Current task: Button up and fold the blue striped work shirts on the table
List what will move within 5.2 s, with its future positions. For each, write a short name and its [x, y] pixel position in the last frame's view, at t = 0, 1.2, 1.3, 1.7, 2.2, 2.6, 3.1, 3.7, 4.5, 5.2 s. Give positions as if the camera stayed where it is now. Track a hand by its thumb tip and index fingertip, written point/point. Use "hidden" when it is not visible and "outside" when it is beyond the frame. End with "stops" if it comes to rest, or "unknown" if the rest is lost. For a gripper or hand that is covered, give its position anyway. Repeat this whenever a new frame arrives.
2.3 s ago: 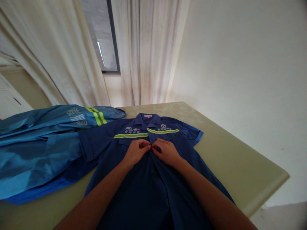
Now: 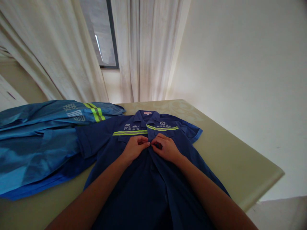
navy short-sleeved work shirt with yellow stripe: [151, 166] [152, 167] [151, 167] [151, 166] [147, 154] stops
left hand: [152, 144]/[149, 141] [147, 142]/[146, 139] [146, 142]/[145, 139] [146, 141]/[149, 136] [139, 126]/[141, 126] [145, 150]/[146, 147] [145, 148]/[147, 147] [145, 149]/[148, 149] [145, 149]/[147, 149] [148, 147]/[148, 147]
right hand: [153, 146]/[152, 145] [149, 148]/[151, 147] [149, 149]/[150, 148] [150, 147]/[150, 144] [145, 147]/[145, 142] [146, 144]/[148, 145] [151, 142]/[152, 144] [151, 146]/[150, 146] [152, 145]/[151, 150] [151, 148]/[150, 149]

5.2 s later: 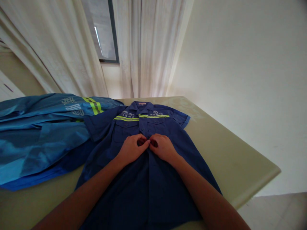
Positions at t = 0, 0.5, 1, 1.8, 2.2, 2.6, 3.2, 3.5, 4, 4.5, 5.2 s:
navy short-sleeved work shirt with yellow stripe: [148, 149] [147, 149] [147, 149] [145, 141] stops
left hand: [147, 142]/[148, 143] [144, 140]/[141, 134] [144, 144]/[147, 142] [142, 140]/[145, 137] [150, 157]/[149, 154] [148, 154]/[148, 156] [149, 153]/[150, 153] [148, 153]/[149, 153] [148, 153]/[149, 152] [148, 154]/[150, 154] [152, 148]/[150, 149]
right hand: [150, 144]/[149, 144] [149, 143]/[146, 144] [149, 147]/[148, 145] [147, 156]/[149, 152] [155, 150]/[156, 152] [153, 152]/[154, 152] stops

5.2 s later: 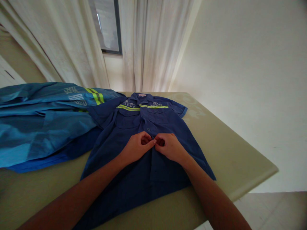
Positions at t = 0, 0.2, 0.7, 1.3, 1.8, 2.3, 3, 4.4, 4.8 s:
navy short-sleeved work shirt with yellow stripe: [148, 134] [147, 134] [147, 134] [144, 141] [150, 145] [150, 146] [153, 145] [156, 148] [153, 146]
left hand: [154, 141]/[152, 142] [152, 142]/[151, 141] [151, 141]/[147, 136] [129, 126]/[126, 120] [125, 127]/[126, 123] [125, 128]/[124, 120] [181, 219]/[173, 198] [175, 206]/[181, 174] [180, 217]/[184, 179]
right hand: [156, 145]/[154, 145] [156, 145]/[155, 145] [154, 146]/[152, 145] [151, 155]/[153, 133] [165, 143]/[162, 138] [169, 139]/[166, 130] [191, 154]/[189, 144] [183, 165]/[175, 159] [156, 137]/[153, 125]

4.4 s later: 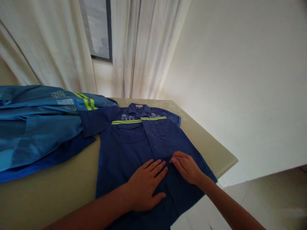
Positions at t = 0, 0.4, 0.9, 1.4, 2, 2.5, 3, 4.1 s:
navy short-sleeved work shirt with yellow stripe: [146, 148] [143, 147] [144, 149] [143, 150] [141, 151] [140, 150] stops
left hand: [164, 196]/[168, 169] [167, 203]/[170, 172] [165, 191]/[169, 174] [129, 142]/[127, 129] [137, 132]/[131, 123] [131, 113]/[130, 112] [132, 109]/[131, 106] [132, 114]/[137, 114]
right hand: [169, 160]/[163, 157] [146, 139]/[143, 129] [141, 131]/[142, 121] [144, 131]/[146, 122] [144, 124]/[146, 121] [143, 123]/[145, 116] [144, 122]/[144, 117] [152, 114]/[150, 114]

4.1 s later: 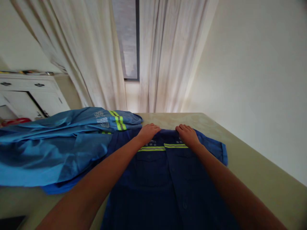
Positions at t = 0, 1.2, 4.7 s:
right hand: [179, 132]/[176, 131] [173, 136]/[174, 134] [169, 136]/[172, 130]

